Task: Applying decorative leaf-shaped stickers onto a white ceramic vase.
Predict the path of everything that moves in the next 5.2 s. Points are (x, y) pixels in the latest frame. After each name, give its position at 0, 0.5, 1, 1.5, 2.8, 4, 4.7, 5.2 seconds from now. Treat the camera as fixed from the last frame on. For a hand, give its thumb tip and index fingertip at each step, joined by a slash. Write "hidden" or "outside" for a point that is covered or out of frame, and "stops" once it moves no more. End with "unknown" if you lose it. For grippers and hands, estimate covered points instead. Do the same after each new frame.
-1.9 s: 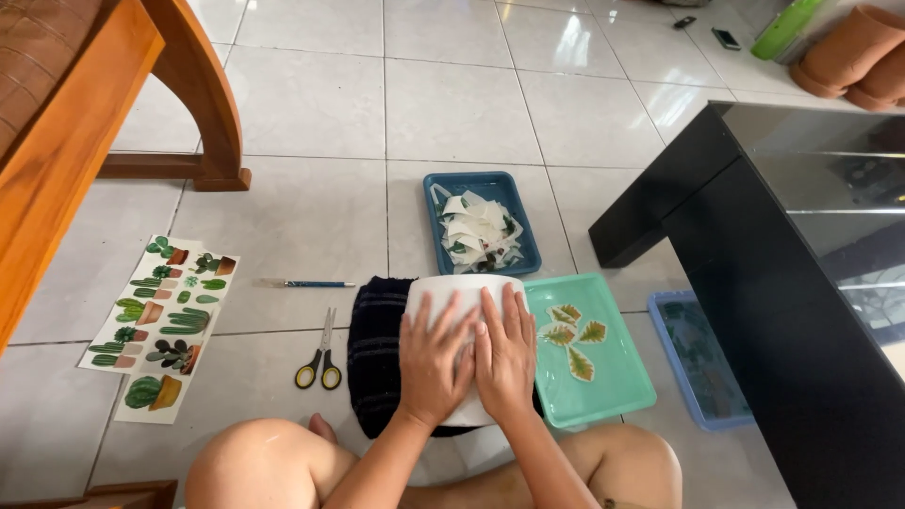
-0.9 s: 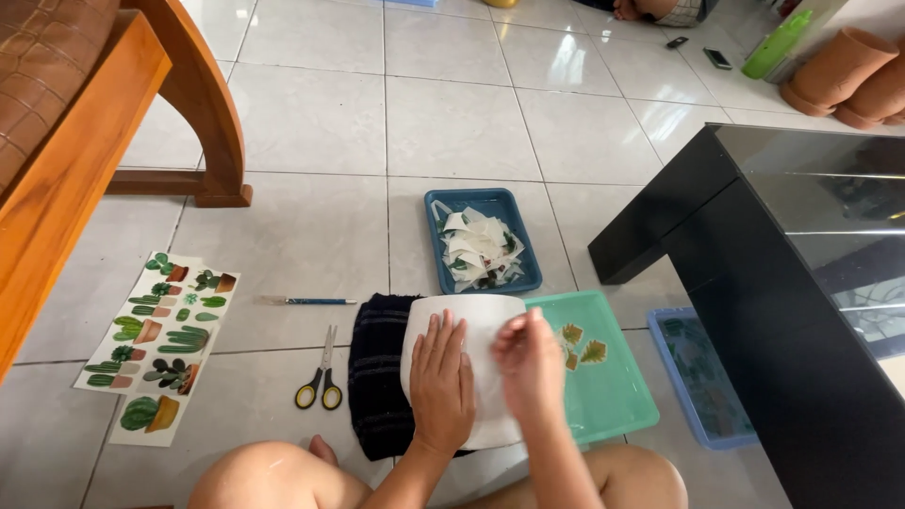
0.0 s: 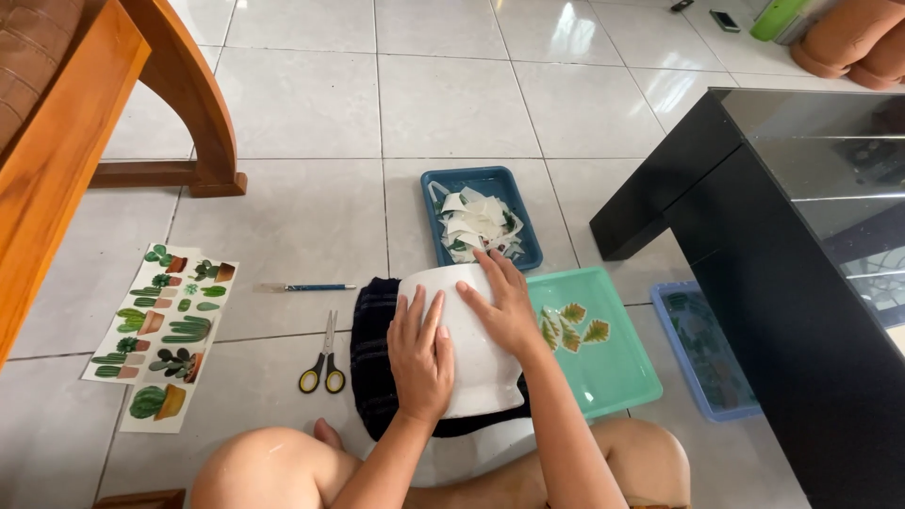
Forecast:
white ceramic vase: (461, 339) (464, 352) (446, 344) (459, 346) (480, 344) (474, 344) (474, 349) (463, 347)
left hand: (440, 328)/(443, 292) (453, 311)/(412, 277) (384, 316)/(395, 324) (398, 328)/(399, 338) (435, 306)/(435, 276) (489, 360)/(468, 312) (469, 363)/(439, 317) (469, 364)/(438, 322)
right hand: (456, 284)/(473, 252) (489, 309)/(499, 274) (518, 325)/(511, 326) (570, 363)/(571, 362) (526, 282)/(529, 267) (510, 403)/(536, 317) (569, 328)/(548, 339) (510, 301)/(513, 277)

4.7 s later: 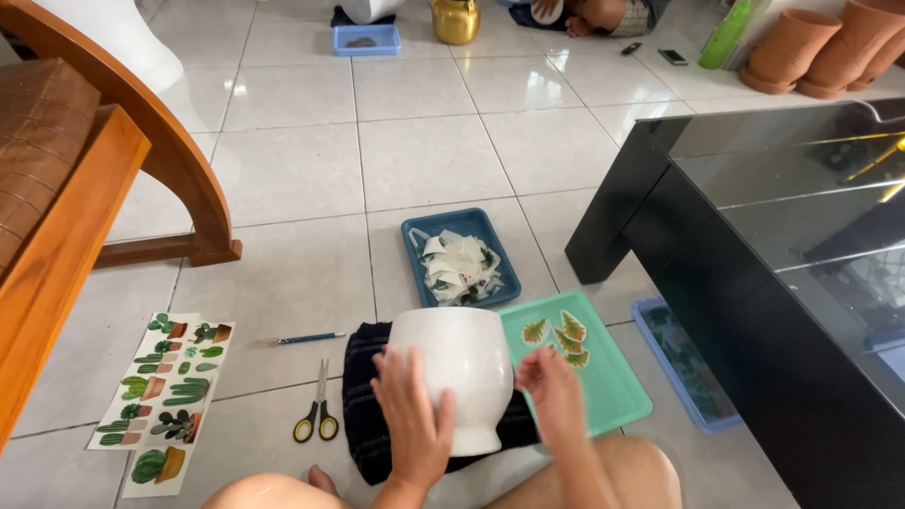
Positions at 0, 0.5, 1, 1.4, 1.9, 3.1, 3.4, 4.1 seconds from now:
left hand: (447, 392)/(414, 350) (448, 393)/(415, 355) (443, 386)/(416, 348) (459, 361)/(452, 323) stops
right hand: (544, 350)/(526, 362) (481, 328)/(485, 306) (505, 340)/(495, 366) (560, 335)/(563, 331) (539, 333)/(550, 327) (530, 351)/(538, 341) (533, 350)/(537, 353) (539, 346)/(537, 353)

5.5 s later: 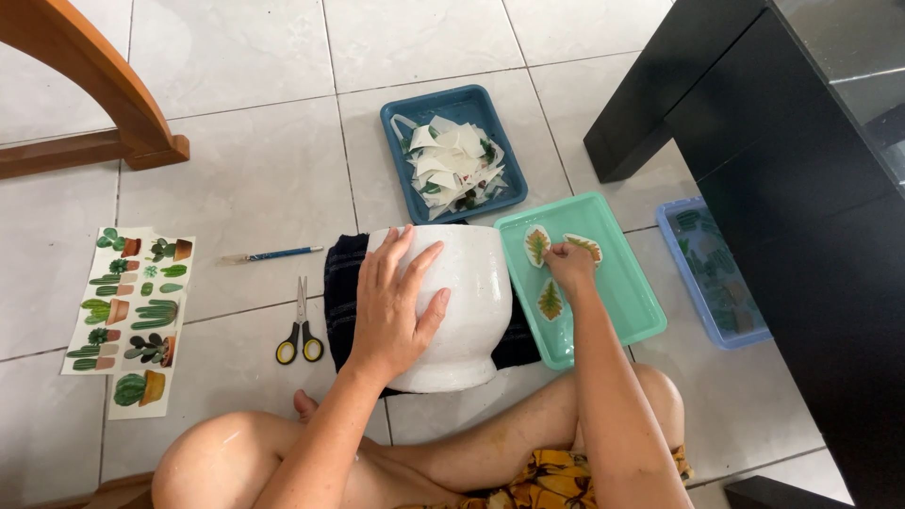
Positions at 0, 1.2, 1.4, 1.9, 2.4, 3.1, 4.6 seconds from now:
orange-green leaf sticker: (557, 250) (436, 270) (431, 271) (422, 267) stops
white oval backing paper: hidden (461, 282) (482, 266) (540, 263) (542, 262) (536, 263) (562, 259)
left hand: (446, 290)/(441, 247) (438, 278)/(425, 260) (438, 280)/(425, 262) (433, 280)/(419, 253) (436, 288)/(419, 254) (468, 316)/(418, 251) (424, 283)/(414, 251)
right hand: (546, 251)/(548, 255) (455, 273)/(461, 281) (488, 259)/(491, 265) (554, 266)/(551, 275) (555, 263)/(554, 273) (549, 265)/(549, 272) (568, 271)/(572, 273)

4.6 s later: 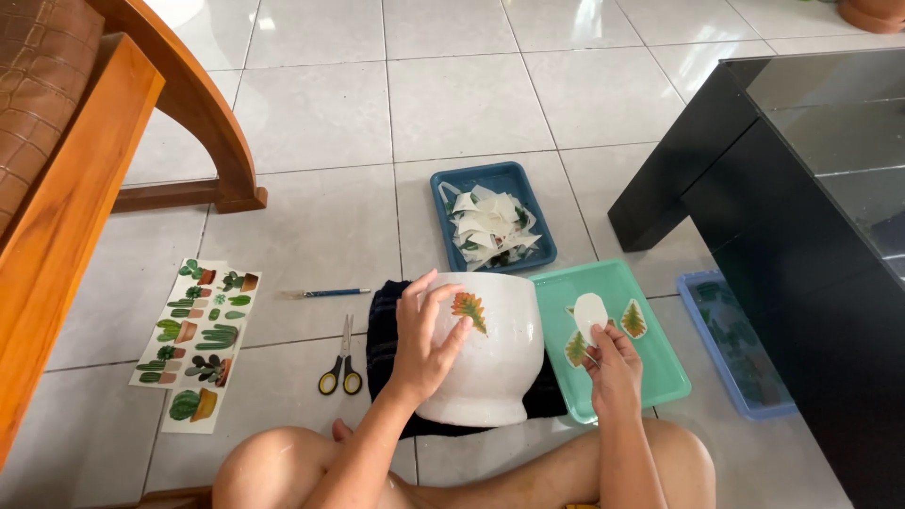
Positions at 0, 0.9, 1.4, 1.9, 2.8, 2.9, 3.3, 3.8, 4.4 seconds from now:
white oval backing paper: (590, 315) (581, 323) (562, 276) (528, 226) hidden hidden hidden hidden hidden
left hand: (469, 322)/(462, 293) (481, 330)/(470, 306) (472, 317)/(459, 290) (473, 319)/(468, 288) (469, 318)/(461, 286) (469, 319)/(460, 286) (435, 301)/(435, 280) (481, 342)/(484, 321) (457, 315)/(457, 287)
right hand: (595, 327)/(599, 330) (590, 333)/(590, 335) (569, 286)/(575, 286) (524, 217)/(538, 217) (600, 319)/(607, 315) (596, 321)/(603, 315) (615, 316)/(618, 313) (619, 318)/(619, 316) (587, 346)/(602, 354)

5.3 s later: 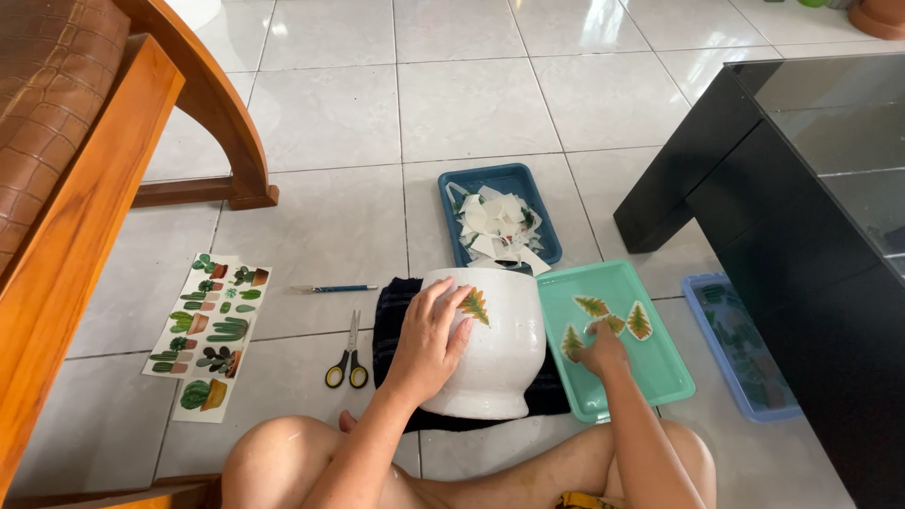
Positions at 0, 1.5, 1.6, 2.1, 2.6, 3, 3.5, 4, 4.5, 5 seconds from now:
orange-green leaf sticker: (571, 342) (582, 331) (575, 334) (568, 339) (572, 333) (571, 333) (588, 312) (600, 301) (537, 327) (477, 342)
left hand: (468, 321)/(470, 287) (469, 320)/(469, 286) (469, 319)/(469, 286) (467, 319)/(469, 285) (467, 318)/(470, 284) (468, 320)/(470, 286) (470, 320)/(471, 287) (470, 320)/(471, 287) (493, 323)/(489, 291) (480, 326)/(481, 323)
right hand: (572, 357)/(590, 336) (590, 340)/(600, 330) (582, 344)/(592, 336) (570, 333)/(580, 336) (581, 331)/(578, 335) (575, 337)/(578, 340) (589, 319)/(598, 315) (607, 302)/(608, 302) (538, 325)/(542, 319) (487, 332)/(489, 333)

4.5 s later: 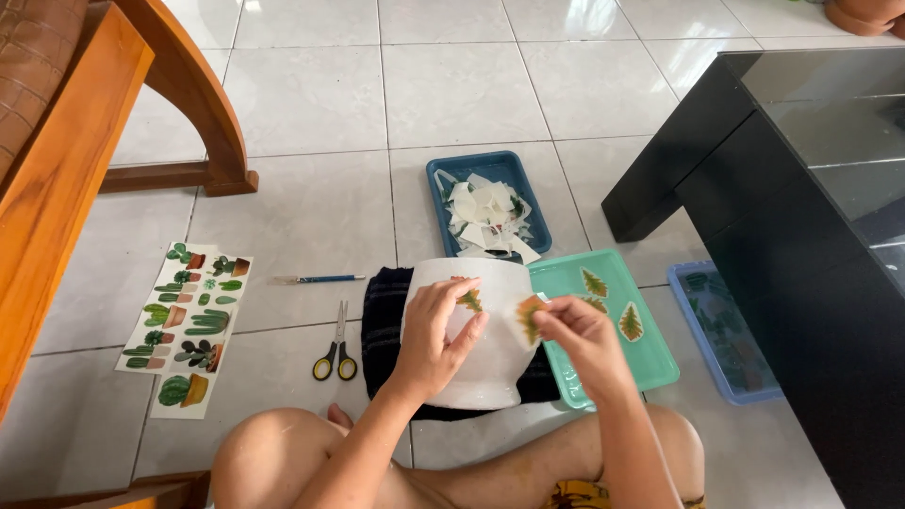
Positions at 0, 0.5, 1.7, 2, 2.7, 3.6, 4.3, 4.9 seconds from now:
orange-green leaf sticker: (532, 318) (476, 333) (588, 311) (587, 310) (455, 295) (471, 333) (474, 334) (463, 335)
white oval backing paper: hidden hidden hidden hidden hidden (484, 345) (542, 357) (570, 352)
left hand: (488, 315)/(483, 282) (475, 318)/(475, 314) (485, 325)/(471, 275) (484, 325)/(471, 278) (484, 335)/(478, 295) (463, 322)/(440, 277) (455, 344)/(458, 297) (482, 402)/(472, 324)
right hand: (531, 315)/(535, 309) (482, 324)/(483, 324) (596, 315)/(598, 320) (593, 309)/(591, 309) (473, 298)/(475, 300) (483, 335)/(496, 338) (565, 364)/(559, 354) (588, 356)/(586, 352)

